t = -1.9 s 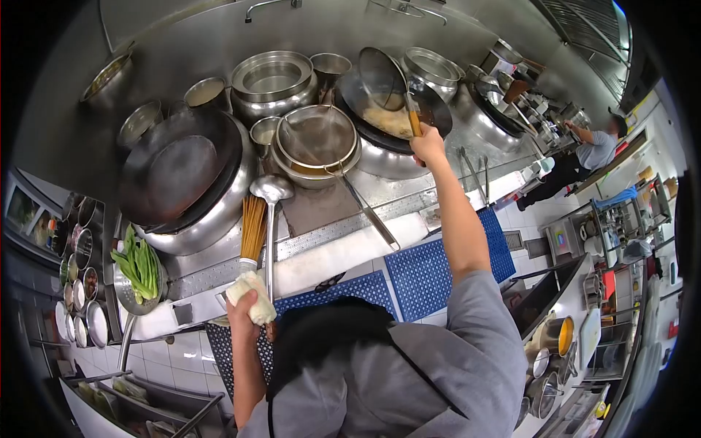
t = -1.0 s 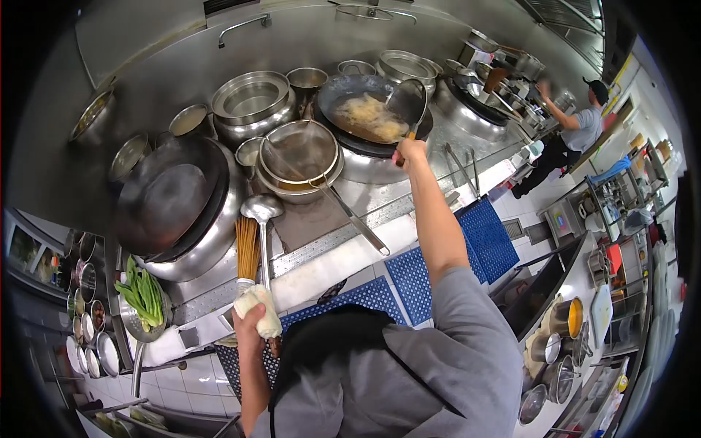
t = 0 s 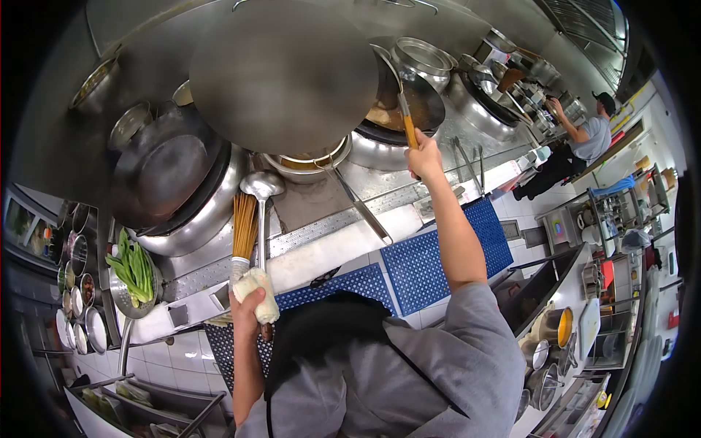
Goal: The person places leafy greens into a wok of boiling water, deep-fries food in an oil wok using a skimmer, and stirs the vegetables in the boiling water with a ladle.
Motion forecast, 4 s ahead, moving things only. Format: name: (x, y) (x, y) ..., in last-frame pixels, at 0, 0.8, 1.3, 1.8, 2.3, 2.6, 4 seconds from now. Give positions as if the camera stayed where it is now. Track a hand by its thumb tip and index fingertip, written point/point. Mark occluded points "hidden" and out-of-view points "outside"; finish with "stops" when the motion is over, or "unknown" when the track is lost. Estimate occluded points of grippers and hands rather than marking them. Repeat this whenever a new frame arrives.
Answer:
wire mesh skimmer with wooden handle: (394, 88) (391, 117) stops
folded cream cloth: (257, 293) (234, 313) (224, 321) (228, 336) (184, 329) (164, 347) (176, 340)
left hand: (260, 289)/(255, 275) (240, 308)/(239, 299) (225, 314)/(224, 305) (227, 326)/(228, 321) (189, 328)/(185, 318) (165, 343)/(165, 332) (174, 337)/(179, 324)
right hand: (413, 151)/(413, 130) (401, 166)/(410, 150) (324, 260)/(320, 258) (296, 295)/(297, 293) (274, 302)/(280, 300) (241, 318)/(245, 313) (304, 364)/(307, 365)

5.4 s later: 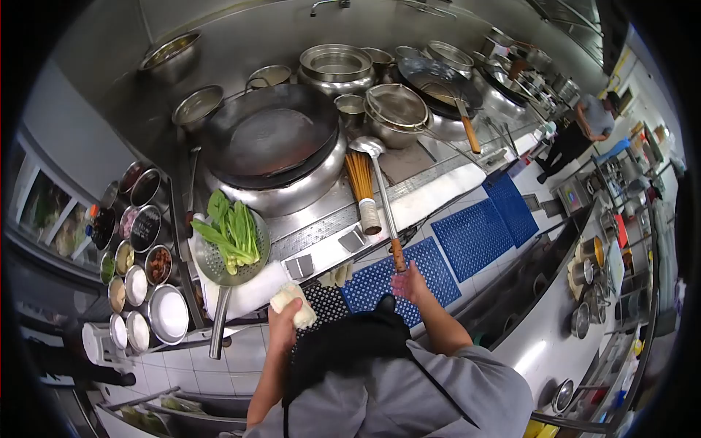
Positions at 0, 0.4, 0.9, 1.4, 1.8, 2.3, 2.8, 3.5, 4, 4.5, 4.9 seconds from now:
folded cream cloth: (294, 304) (290, 305) (287, 295) (308, 166) (307, 171) (309, 182) (309, 188) stops
steel ladle with wooden grip: (382, 193) (387, 183) (357, 90) (341, 37) (366, 59) (359, 114) (332, 152) (299, 142) stops
left hand: (298, 300)/(295, 290) (296, 299)/(294, 290) (291, 289)/(289, 280) (318, 171)/(303, 160) (319, 177)/(306, 162) (313, 194)/(302, 177) (309, 199)/(299, 181) stops
right hand: (407, 264)/(395, 272) (393, 241)/(399, 247) (372, 149)/(369, 144) (344, 43)/(346, 45) (369, 74)/(370, 74) (399, 161)/(394, 138) (388, 187)/(376, 166) (325, 185)/(322, 160) (426, 248)/(417, 255) (392, 303)/(396, 304) (347, 296)/(346, 296)

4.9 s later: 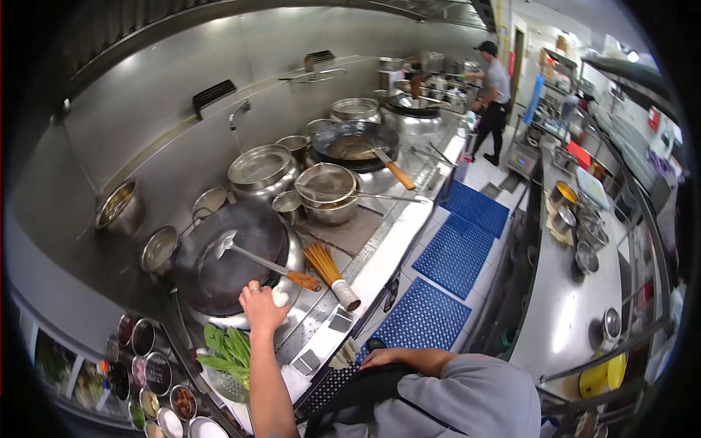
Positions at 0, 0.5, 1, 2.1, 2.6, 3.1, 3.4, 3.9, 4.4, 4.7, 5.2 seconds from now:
folded cream cloth: (279, 297) (279, 297) (278, 297) (281, 300) (322, 330) (326, 331) (320, 340) stops
left hand: (285, 306)/(269, 294) (284, 305)/(269, 294) (285, 305)/(269, 294) (290, 303)/(274, 290) (328, 337)/(309, 323) (334, 344)/(315, 322) (371, 368)/(361, 351) (318, 425)/(323, 399) outside/(270, 397) outside/(276, 404) (295, 436)/(273, 400)
right hand: (361, 368)/(361, 368) (385, 364)/(387, 360) (397, 360)/(398, 355) (444, 365)/(442, 364) (435, 356)/(434, 353) (404, 375)/(403, 372) (416, 374)/(415, 372) (414, 317)/(411, 319) (467, 416)/(410, 381) (422, 420)/(369, 394) (415, 419)/(355, 397)

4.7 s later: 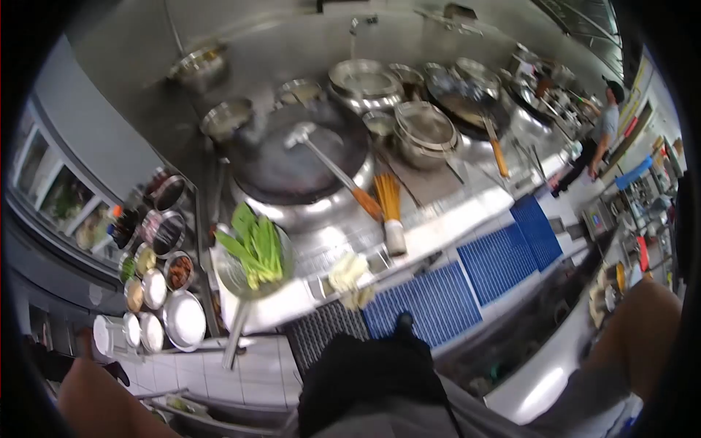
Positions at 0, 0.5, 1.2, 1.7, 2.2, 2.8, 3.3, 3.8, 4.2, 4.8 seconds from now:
left hand: (292, 401)/(298, 349) (288, 385)/(290, 335) (273, 379)/(271, 334) (264, 375)/(260, 336) (262, 379)/(258, 343) (260, 378)/(255, 349) (253, 381)/(250, 358) (241, 378)/(236, 361) outside/(140, 426) (369, 297)/(363, 316)
right hand: outside/(432, 389) (455, 436)/(413, 385) outside/(399, 381) outside/(398, 392) outside/(408, 415) outside/(420, 437) outside unknown

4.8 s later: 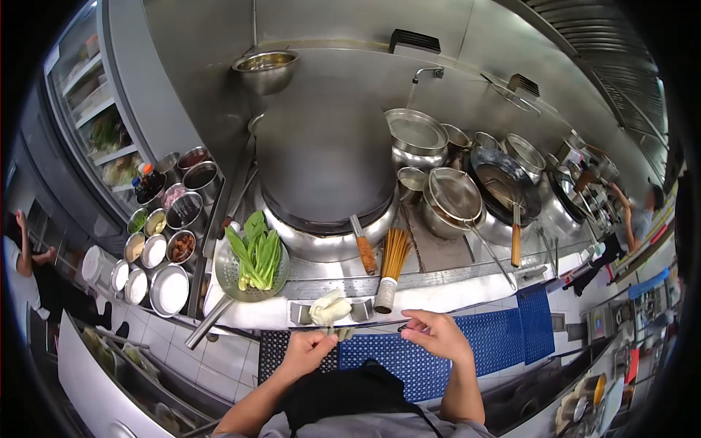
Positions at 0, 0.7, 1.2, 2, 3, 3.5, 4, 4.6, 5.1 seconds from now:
steel ladle with wooden grip: (354, 219) (344, 202) (368, 213) (357, 223) (373, 212) (362, 191) (360, 207) (358, 212) (357, 216)
perforated steel strainer scoop: (251, 269) (251, 269) (250, 268) (242, 253) (247, 157) (240, 248) (249, 261) (231, 198) (241, 234)
bunch of leafy greens: (255, 253) (255, 253) (256, 252) (237, 235) (322, 177) (309, 180) (299, 188) (296, 185) (304, 182)
left hand: (334, 338)/(323, 352) (286, 319)/(281, 305) (214, 332)/(203, 315) (238, 350)/(231, 322) (241, 257)/(229, 225) (231, 334)/(230, 310) (228, 339)/(227, 317) (230, 280)/(211, 252) (232, 317)/(229, 296)
right hand: (403, 335)/(406, 315) (352, 245)/(359, 217) (395, 266)/(393, 238) (375, 286)/(380, 259) (384, 303)/(398, 273) (376, 246)/(385, 222) (388, 258)/(393, 233) (385, 286)/(391, 256) (390, 273)/(391, 245)

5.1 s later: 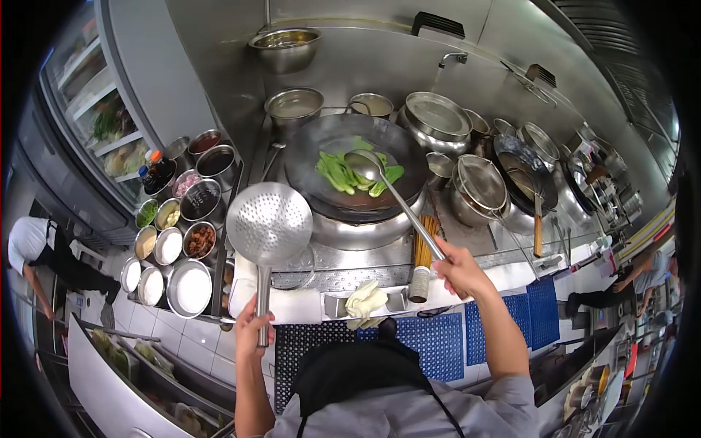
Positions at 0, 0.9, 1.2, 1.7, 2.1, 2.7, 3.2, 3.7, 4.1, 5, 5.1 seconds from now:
steel ladle with wooden grip: (405, 208) (396, 208) (393, 207) (411, 198) (388, 196) (391, 204) (407, 199) (380, 204) (422, 208) (382, 205) (390, 210)
perforated steel strainer scoop: (268, 224) (277, 251) stops
left hand: (267, 317)/(260, 293) (283, 283)/(271, 259) (368, 240)/(363, 205) (369, 233)/(371, 205) (370, 240)/(372, 206) (371, 240)/(372, 208) (372, 243)/(372, 207) (368, 241)/(373, 208) (371, 242)/(372, 210) (366, 238)/(373, 211) (366, 238)/(372, 211)
right hand: (437, 267)/(435, 237) (430, 264)/(429, 237) (403, 271)/(407, 253) (423, 245)/(421, 232) (396, 233)/(393, 226) (411, 251)/(408, 227) (415, 246)/(418, 224) (405, 248)/(401, 222) (434, 255)/(431, 237) (400, 253)/(399, 224) (412, 256)/(410, 229)

